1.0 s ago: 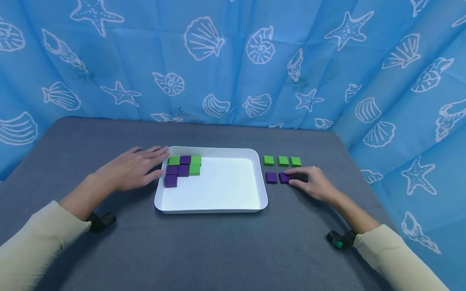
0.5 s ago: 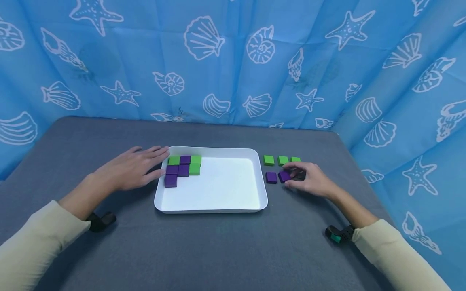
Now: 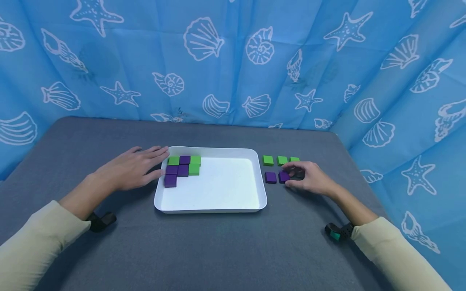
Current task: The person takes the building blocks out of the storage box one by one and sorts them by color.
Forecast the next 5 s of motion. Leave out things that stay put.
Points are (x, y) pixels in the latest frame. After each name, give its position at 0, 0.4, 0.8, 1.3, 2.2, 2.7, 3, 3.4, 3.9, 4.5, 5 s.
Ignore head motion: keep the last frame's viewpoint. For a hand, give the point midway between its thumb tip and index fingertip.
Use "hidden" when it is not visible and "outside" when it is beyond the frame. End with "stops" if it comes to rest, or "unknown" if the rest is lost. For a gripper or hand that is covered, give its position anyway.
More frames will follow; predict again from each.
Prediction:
green block: (194, 170) (194, 170) (194, 170) (194, 170) (194, 170) (194, 169) (193, 169) (195, 172) (212, 164) (259, 154) (291, 155)
right hand: (288, 176) (275, 161) (244, 158) (214, 172) (202, 171) (201, 170) (201, 171) (202, 173) (220, 166) (267, 156) (298, 157)

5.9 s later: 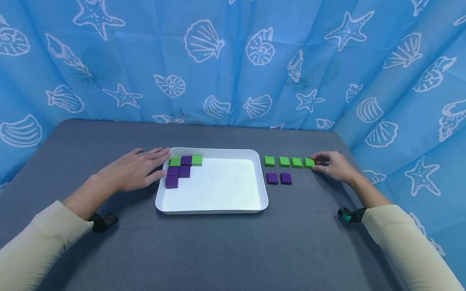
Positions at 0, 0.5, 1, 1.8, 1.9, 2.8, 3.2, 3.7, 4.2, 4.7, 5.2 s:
green block: (197, 160) (197, 160) (197, 160) (197, 160) (197, 160) (197, 160) (196, 163) (196, 163) (202, 165) (226, 163) (260, 164)
right hand: (317, 164) (312, 159) (290, 143) (236, 148) (230, 151) (206, 162) (205, 161) (201, 162) (207, 164) (232, 163) (265, 162)

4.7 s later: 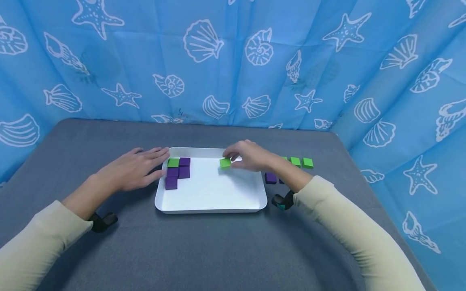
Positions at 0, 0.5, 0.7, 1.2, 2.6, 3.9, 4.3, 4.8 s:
green block: (225, 162) (259, 164) (271, 164) (297, 165) (322, 165) stops
right hand: (231, 163) (264, 162) (276, 162) (303, 162) (328, 164) (237, 148) (211, 156) (197, 171)

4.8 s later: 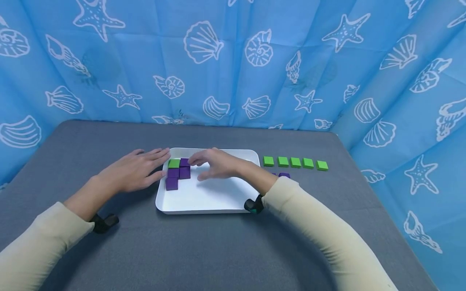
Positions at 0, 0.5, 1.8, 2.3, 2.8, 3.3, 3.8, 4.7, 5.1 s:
purple block: (185, 172) (185, 172) (200, 165) (230, 167) (265, 165) (287, 174) (298, 177) stops
right hand: (197, 171) (192, 174) (204, 163) (235, 165) (271, 164) (294, 172) (304, 176) (298, 171) (273, 152)

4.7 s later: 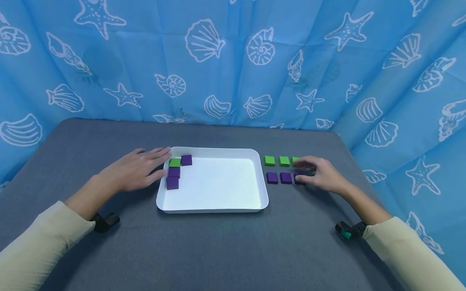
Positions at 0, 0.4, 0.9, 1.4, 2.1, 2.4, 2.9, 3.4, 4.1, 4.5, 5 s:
purple block: (186, 160) (186, 160) (186, 160) (186, 160) (186, 160) (186, 161) (186, 163) (186, 165) (205, 166) (233, 164) (270, 166)
right hand: (299, 171) (274, 151) (237, 148) (210, 163) (195, 162) (194, 162) (193, 162) (193, 164) (212, 166) (240, 164) (277, 167)

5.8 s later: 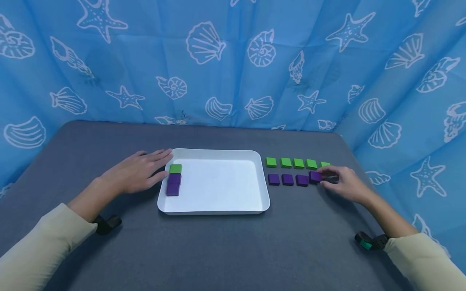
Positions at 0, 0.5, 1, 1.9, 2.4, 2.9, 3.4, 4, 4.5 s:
right hand: (322, 178) (323, 181) (311, 171) (220, 164) (192, 184) (185, 189) (182, 192) stops

